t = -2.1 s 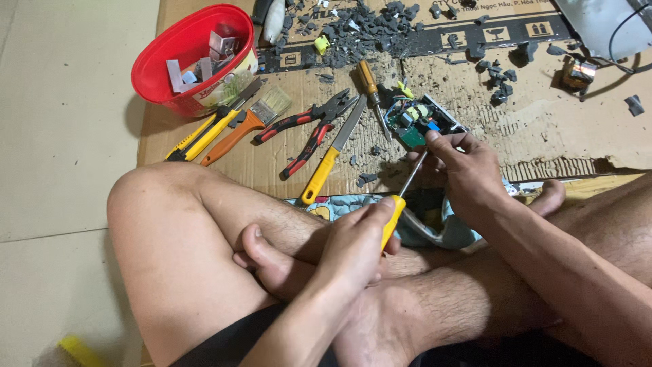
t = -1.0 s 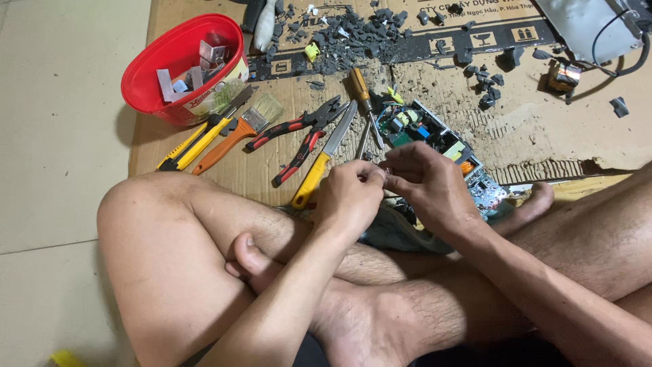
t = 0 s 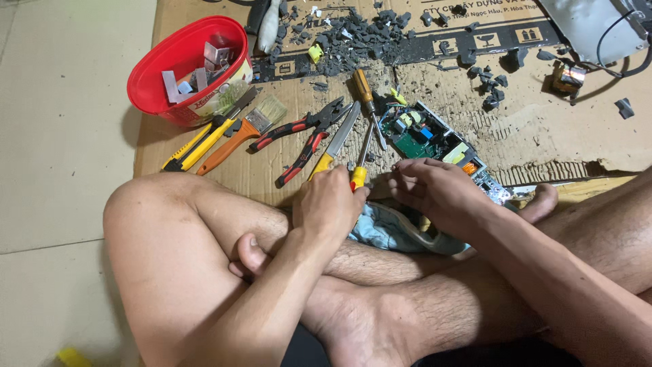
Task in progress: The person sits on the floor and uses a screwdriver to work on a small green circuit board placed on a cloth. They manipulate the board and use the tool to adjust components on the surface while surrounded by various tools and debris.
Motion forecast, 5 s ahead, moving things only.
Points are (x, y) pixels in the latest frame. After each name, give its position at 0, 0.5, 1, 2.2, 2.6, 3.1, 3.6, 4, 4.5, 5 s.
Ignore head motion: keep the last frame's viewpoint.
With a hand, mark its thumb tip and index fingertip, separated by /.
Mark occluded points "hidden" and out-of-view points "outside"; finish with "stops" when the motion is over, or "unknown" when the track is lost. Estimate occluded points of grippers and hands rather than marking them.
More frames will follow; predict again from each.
yellow and red handled screwdriver: (360, 173) (356, 200) (362, 208) (371, 204) (369, 202) (370, 164) (376, 164) stops
small metal piece: (389, 177) (390, 168) (397, 167) (405, 154) (409, 141) (380, 182) hidden hidden hidden hidden
left hand: (360, 193)/(347, 183) (346, 198)/(348, 211) (368, 216)/(361, 213) (376, 211)/(361, 216) (368, 192)/(374, 206) (380, 187)/(377, 172) (299, 122)/(297, 125) (285, 132)/(298, 155) (300, 137)/(303, 143) (255, 62)/(227, 61)
right hand: (402, 167)/(395, 167) (402, 163)/(397, 161) (403, 165)/(396, 162) (408, 143)/(398, 158) (418, 132)/(409, 139) (379, 170)/(381, 182) (388, 179)/(383, 192) (388, 168)/(386, 187) (392, 171)/(392, 180) (390, 166)/(390, 183)

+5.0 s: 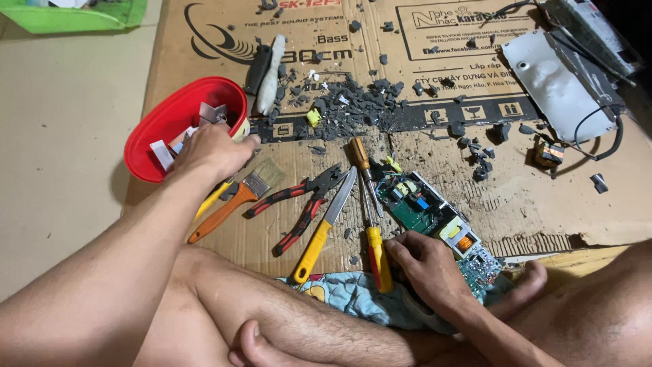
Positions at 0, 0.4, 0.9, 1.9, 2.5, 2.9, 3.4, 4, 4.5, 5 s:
yellow and red handled screwdriver: (374, 236) (374, 236) (374, 236) (374, 290) (340, 302) (338, 269) (343, 276) stops
green circuit board: (441, 223) (441, 223) (439, 221) (414, 226) (413, 219) (426, 208) (418, 214) (417, 218) stops
amber-handled flat screwdriver: (366, 173) (366, 173) (366, 173) (366, 173) (366, 173) (317, 213) (327, 224) (360, 230) (360, 230) hidden
left hand: (256, 135)/(227, 128) (253, 146)/(241, 135) (359, 263)/(354, 253) (369, 294)/(357, 307) (340, 295)/(329, 273) (322, 240)/(322, 222) (333, 247)/(330, 235) (369, 262)/(371, 238) (374, 258)/(367, 233) (380, 251)/(372, 228)
right hand: (389, 240)/(388, 255) (404, 237)/(404, 228) (439, 246)/(459, 211) (427, 229)/(423, 208) (420, 233)/(429, 203) (419, 218)/(436, 183) (401, 225)/(425, 191) (392, 243)/(426, 193) (387, 240)/(428, 203) (393, 241)/(433, 215)

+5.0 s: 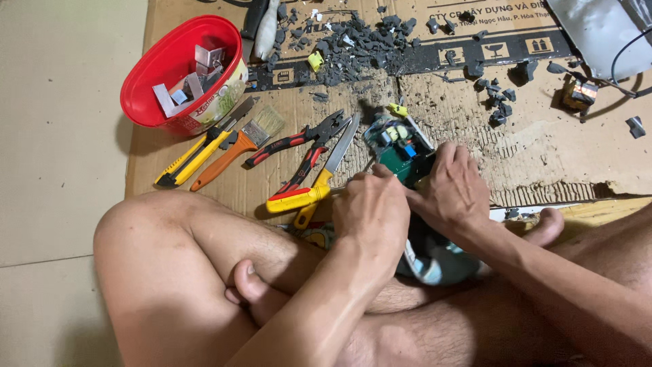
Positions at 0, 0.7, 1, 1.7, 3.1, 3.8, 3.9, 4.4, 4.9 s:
green circuit board: (418, 163) (417, 146) (415, 145) (419, 147) (416, 168) stops
left hand: (378, 194)/(372, 172) (415, 179)/(396, 178) (401, 170)/(387, 170) (402, 185)/(389, 183) (354, 182)/(365, 183) (362, 192)/(371, 183) (360, 196)/(371, 186) (366, 200)/(370, 191) (371, 200)/(373, 191)
right hand: (396, 189)/(440, 162) (431, 179)/(444, 162) (434, 179)/(444, 164) (431, 175)/(442, 164) (390, 189)/(424, 142) stops

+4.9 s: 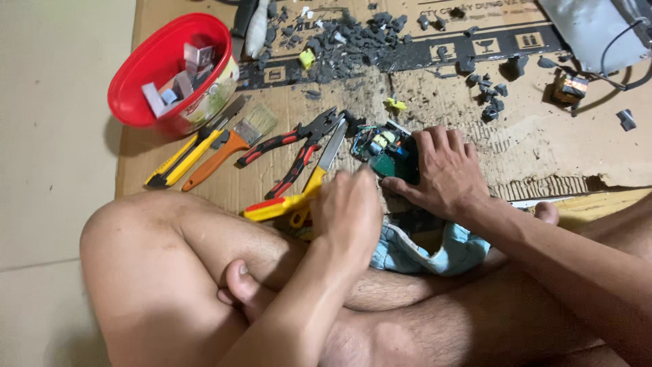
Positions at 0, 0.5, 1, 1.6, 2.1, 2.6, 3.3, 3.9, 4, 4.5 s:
yellow and red handled screwdriver: (296, 202) (296, 202) (296, 202) (253, 197) (238, 199) (232, 217) stops
green circuit board: (409, 161) (409, 159) (428, 162) (435, 148) (432, 137) (441, 137) (459, 128) (423, 157) (416, 163) (410, 165)
yellow-handled knife: (319, 170) (319, 170) (327, 157) (309, 164) (309, 175) (298, 168) (294, 147) (290, 127) (306, 155) (298, 184)
amber-handled flat screwdriver: (361, 173) (318, 204) (252, 194) (253, 164) (265, 152) (265, 152) (265, 152) (267, 113) (258, 135) (258, 135)
red and black pliers: (296, 142) (296, 142) (296, 142) (298, 140) (293, 143) (292, 139) (292, 139) (253, 123) (261, 122) (261, 122)
left hand: (364, 196)/(366, 188) (310, 208)/(311, 176) (329, 181)/(318, 164) (312, 179)/(299, 161) (315, 188)/(323, 172) (298, 184)/(301, 173) (322, 177)/(329, 168) (308, 133)/(313, 116) (320, 165)/(329, 146) (330, 173)/(327, 170)
right hand: (388, 183)/(418, 140) (388, 178)/(422, 138) (407, 186)/(444, 147) (426, 167)/(456, 133) (423, 156)/(461, 130) (436, 151)/(471, 123) (452, 140)/(489, 120) (417, 173)/(448, 146) (407, 178)/(440, 152) (401, 186)/(436, 162)

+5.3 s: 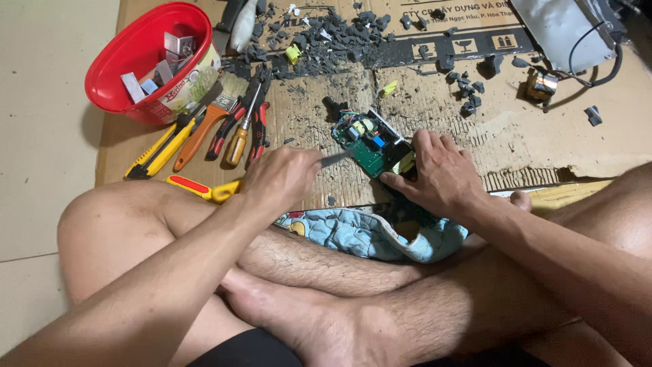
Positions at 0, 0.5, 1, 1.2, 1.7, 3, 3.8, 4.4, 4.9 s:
left hand: (307, 165)/(318, 169) (302, 163)/(317, 158) (300, 162)/(314, 158) (296, 155)/(311, 152) (299, 163)/(312, 166) (306, 174)/(316, 172) (316, 162)/(316, 161) (334, 155)/(321, 158) (334, 163)/(325, 160)

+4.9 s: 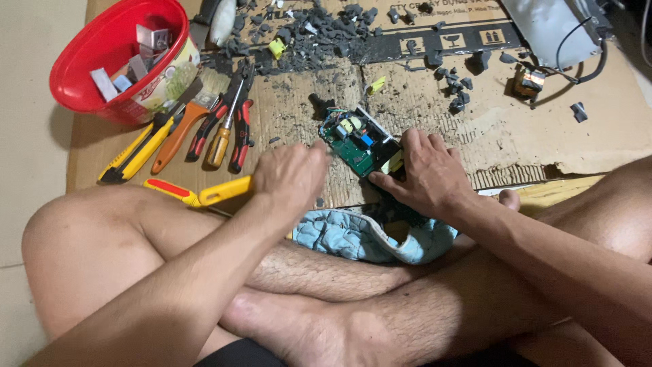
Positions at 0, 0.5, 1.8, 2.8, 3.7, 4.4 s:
yellow and red handled screwdriver: (196, 200) (196, 200) (196, 200) hidden (285, 180) (320, 184)
green circuit board: (381, 156) (381, 155) (382, 154) (395, 148) (412, 168) (407, 169)
yellow-handled knife: (267, 177) (272, 176) (273, 174) (228, 156) (229, 166) (229, 166)
left hand: (321, 162)/(312, 159) (324, 154)/(312, 155) (323, 165)/(319, 161) (219, 192)/(215, 193) (305, 189)/(310, 190) (331, 195)/(337, 168)
right hand: (369, 178)/(406, 153) (371, 177)/(406, 153) (372, 175)/(406, 153) (389, 171)/(419, 133) (399, 164)/(403, 154) (393, 152)/(413, 152)

